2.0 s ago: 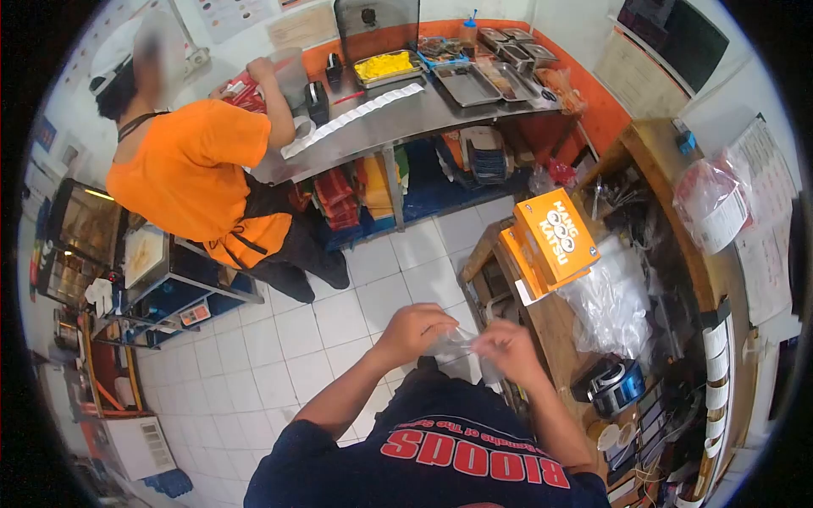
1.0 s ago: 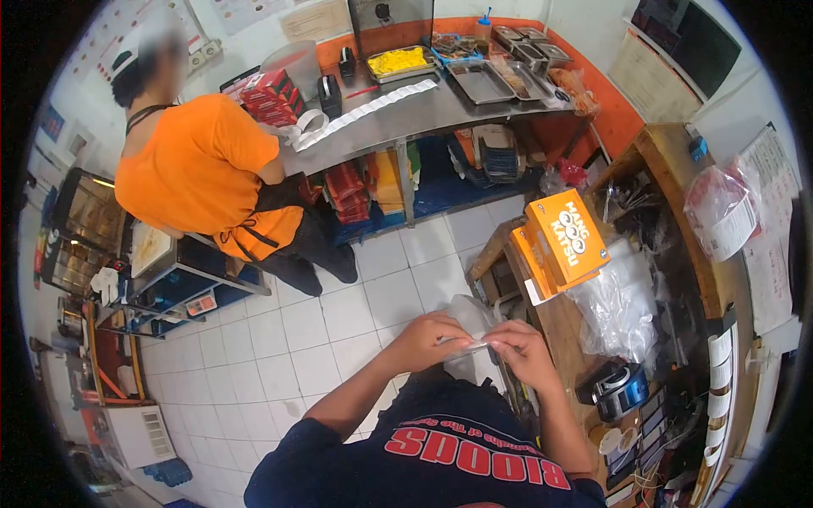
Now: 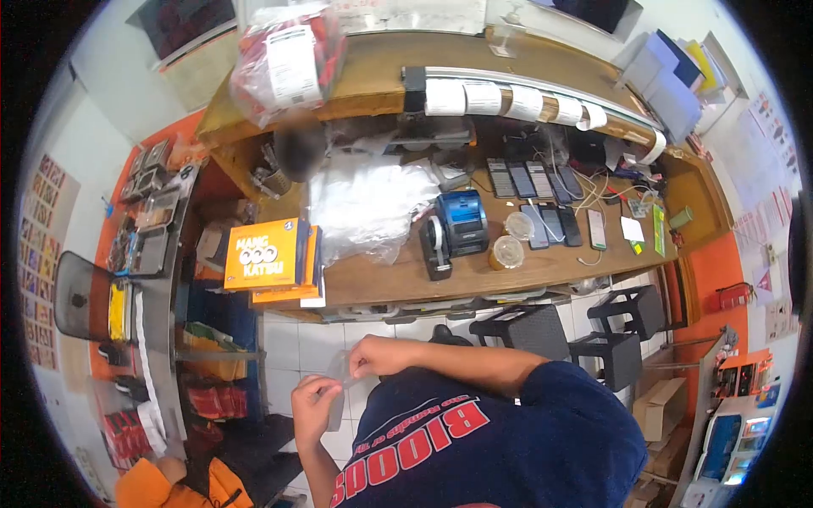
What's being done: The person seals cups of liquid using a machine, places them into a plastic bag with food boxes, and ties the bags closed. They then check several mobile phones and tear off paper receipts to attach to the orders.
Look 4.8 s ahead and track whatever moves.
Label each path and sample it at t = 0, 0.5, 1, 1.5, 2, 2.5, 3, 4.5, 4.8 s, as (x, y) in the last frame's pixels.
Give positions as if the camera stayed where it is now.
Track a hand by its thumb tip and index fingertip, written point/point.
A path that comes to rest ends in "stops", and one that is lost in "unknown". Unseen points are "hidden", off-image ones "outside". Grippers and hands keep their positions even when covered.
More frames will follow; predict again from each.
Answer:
clear plastic carrier bag: (338, 385) (398, 365) (436, 280) (449, 306) (486, 250) (477, 248) (465, 244) (414, 288) (421, 284)
left hand: (337, 386)/(336, 386) (392, 355)/(395, 355) (426, 317)/(420, 321) (408, 314)/(406, 311) (425, 289)/(419, 284) (384, 280)/(388, 310) (348, 293)/(343, 302) (376, 298)/(375, 290) (385, 290)/(383, 283)
right hand: (356, 378)/(357, 375) (406, 353)/(408, 344) (436, 312)/(441, 315) (474, 276)/(473, 276) (516, 222)/(518, 215) (519, 213)/(533, 221) (526, 209)/(526, 203) (609, 256)/(614, 253) (606, 239)/(606, 241)

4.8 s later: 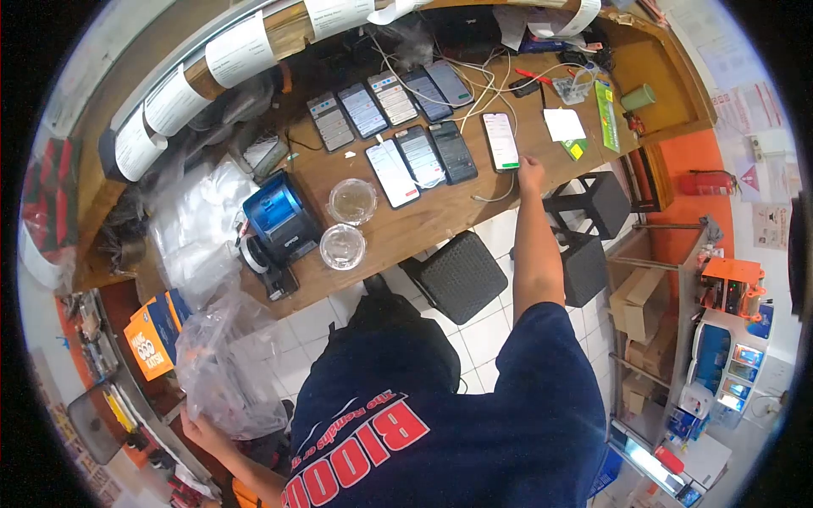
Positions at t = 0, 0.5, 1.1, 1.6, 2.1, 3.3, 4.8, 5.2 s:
clear plastic carrier bag: (232, 366) (235, 359) (227, 350) (230, 340) (237, 343) (207, 403) (229, 347) (222, 346)
left hand: (196, 409)/(195, 396) (205, 407)/(190, 392) (217, 386)/(190, 378) (195, 380)/(176, 375) (201, 382)/(187, 375) (177, 449)/(165, 452) (161, 377)/(139, 376) (159, 379)/(141, 380)
right hand: (519, 156)/(520, 156) (519, 158)/(519, 155) (510, 155)/(517, 155) (516, 156)/(519, 157) (510, 150)/(521, 155) (493, 156)/(504, 141) (510, 148)/(514, 141) (513, 146)/(514, 141)

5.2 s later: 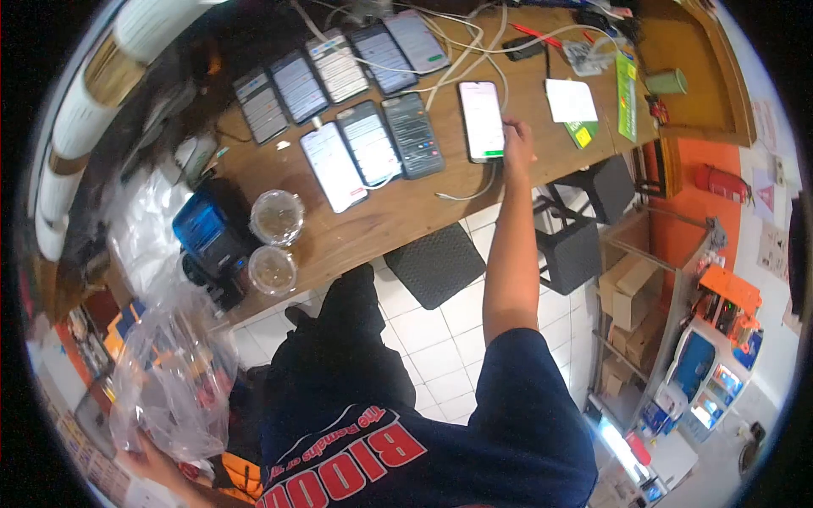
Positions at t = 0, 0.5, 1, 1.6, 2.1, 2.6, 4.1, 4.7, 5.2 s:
clear plastic carrier bag: (175, 378) (176, 412) (158, 419) (170, 388) (178, 374) (158, 398) (157, 397) (143, 401) (130, 405)
orange Mang Katsu food box: (117, 337) (117, 337) (117, 337) (126, 359) (118, 360) (120, 412) (138, 420) (115, 463) (115, 463)
left hand: (132, 427)/(120, 425) (158, 468)/(147, 465) (183, 465)/(171, 461) (188, 413)/(183, 408) (185, 394)/(185, 394) (132, 375)/(142, 374) (158, 400)/(146, 384) (117, 400)/(116, 400) (128, 422)/(118, 412)
right hand: (501, 125)/(502, 118) (452, 131)/(450, 105) (131, 333)/(130, 331) (122, 375)/(126, 348) (113, 358)/(116, 333) (147, 400)/(139, 366) (173, 367)/(183, 340) (148, 386)/(149, 364) (139, 400)/(142, 392)

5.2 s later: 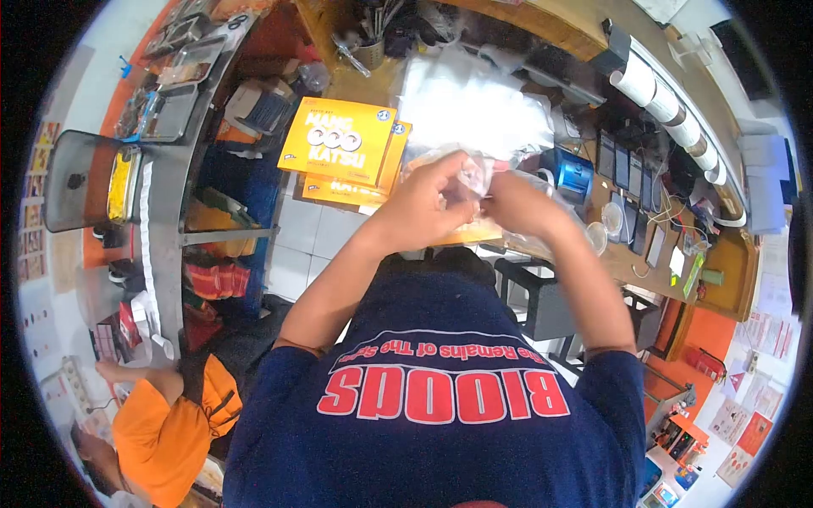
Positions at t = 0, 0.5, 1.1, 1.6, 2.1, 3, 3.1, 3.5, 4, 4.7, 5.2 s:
clear plastic carrier bag: (470, 197) (459, 225) (451, 228) (423, 203) (446, 219) (490, 212) (495, 213) (462, 221) (434, 225) (457, 243) (456, 223)
orange Mang Katsu food box: (337, 140) (338, 140) (411, 129) (484, 216) (468, 213) (460, 217) stops
orange Mang Katsu food box: (394, 159) (394, 159) (394, 159) (394, 159) (394, 159) (394, 159) (394, 159) (394, 159) (358, 154) (447, 184) (516, 170)
left hand: (470, 207)/(479, 182) (389, 262)/(398, 249) (370, 263)/(378, 243) (402, 223)/(403, 177) (448, 251)/(460, 189) (434, 227)/(436, 153) (448, 253)/(458, 184) (413, 275)/(433, 256) (356, 258)/(361, 240) (336, 183)/(347, 158) (391, 190)/(403, 167)
right hand: (478, 208)/(477, 206) (354, 142)/(391, 128) (439, 129)/(448, 122) (524, 230)/(534, 198) (504, 217)/(502, 212) (598, 204)/(609, 189) (583, 213)/(592, 194) (431, 149)/(432, 111) (362, 153)/(369, 130) (481, 182)/(467, 138) (545, 187)/(549, 152)

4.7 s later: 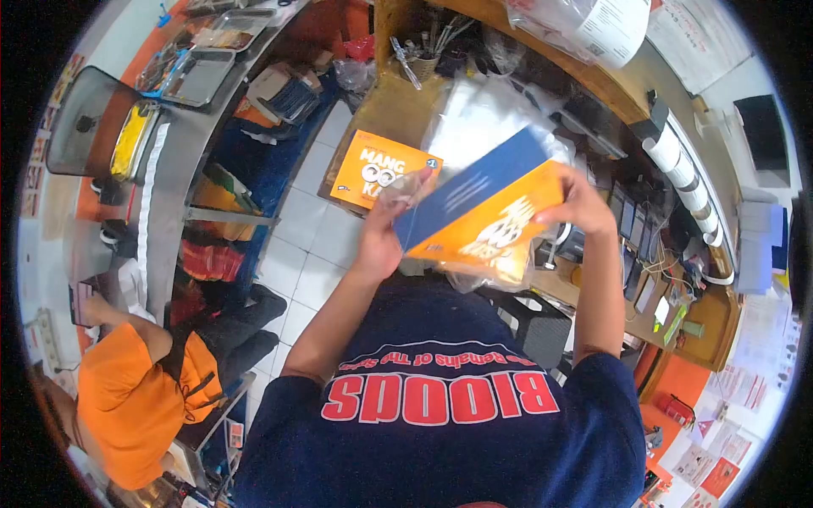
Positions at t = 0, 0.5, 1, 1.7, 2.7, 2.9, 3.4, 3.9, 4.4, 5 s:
clear plastic carrier bag: (483, 269) (484, 250) (489, 242) (484, 247) (474, 254) (474, 254) (474, 254) (474, 254) (474, 254) (470, 241)
orange Mang Katsu food box: (489, 213) (545, 210) (493, 248) stops
orange Mang Katsu food box: (381, 174) (381, 174) (381, 174) (381, 174) (385, 178) (387, 177) (536, 124) (604, 214) (607, 222) (624, 212)
white paper receipt: hidden hidden hidden hidden hidden hidden (408, 206) (408, 204) (406, 172) (399, 177)
left hand: (401, 194)/(412, 172) (459, 214)/(472, 194) (531, 256)/(551, 237) (496, 312)/(506, 309) (393, 231)/(390, 219) (394, 231)/(388, 219) (399, 227)/(388, 205) (397, 208)/(390, 189) (398, 177)/(398, 169) (475, 256)/(478, 246)
right hand: (537, 222)/(529, 179) (579, 234)/(586, 203) (521, 249)/(515, 224) (484, 177)/(479, 153) (411, 183)/(416, 147) (413, 180)/(416, 156) (578, 145)/(588, 112) (621, 248)/(636, 227) (620, 258)/(635, 244) (629, 261)/(643, 244)

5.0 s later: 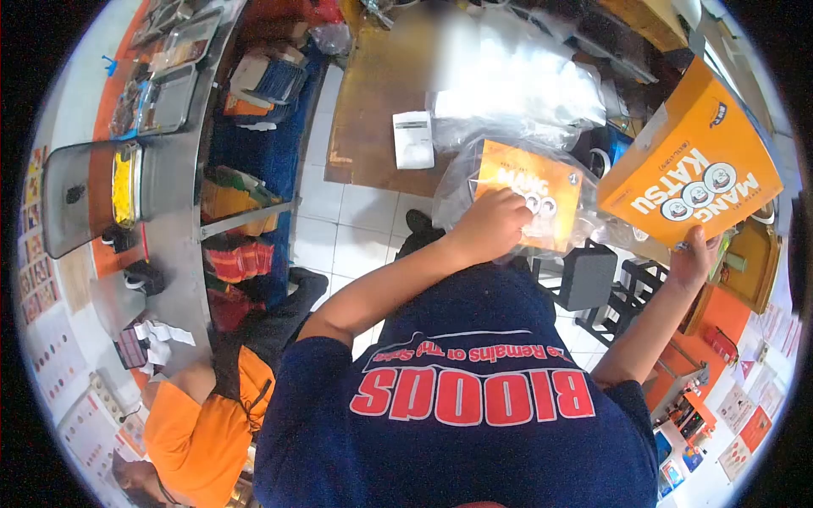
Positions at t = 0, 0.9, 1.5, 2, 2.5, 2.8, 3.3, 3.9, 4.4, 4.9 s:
clear plastic carrier bag: (511, 197) (527, 184) (536, 197) (533, 193) (545, 200) (582, 213) (548, 200) stops
orange Mang Katsu food box: (692, 171) (599, 215) (544, 204) (543, 199) (534, 193) stops
flat clear plastic bag: (518, 79) (518, 79) (518, 79) (518, 79) (518, 79) (518, 79) (518, 79) (545, 78) (598, 91) (586, 96)
left hand: (524, 231)/(527, 218) (589, 256)/(618, 237) (635, 256)/(637, 244) (622, 255)/(642, 243) (600, 227)/(597, 223) (686, 311)/(684, 302) (671, 300)/(656, 279) (625, 84)/(609, 109) (631, 100)/(619, 87) (631, 95)/(618, 84)
right hand: (698, 230)/(708, 204) (653, 250)/(644, 205) (601, 205)/(586, 164) (619, 221)/(614, 182) (697, 292)/(695, 281) (716, 281)/(722, 272) (632, 88)/(627, 85) (623, 91)/(623, 84) (680, 101)/(683, 98) (651, 101)/(644, 97)

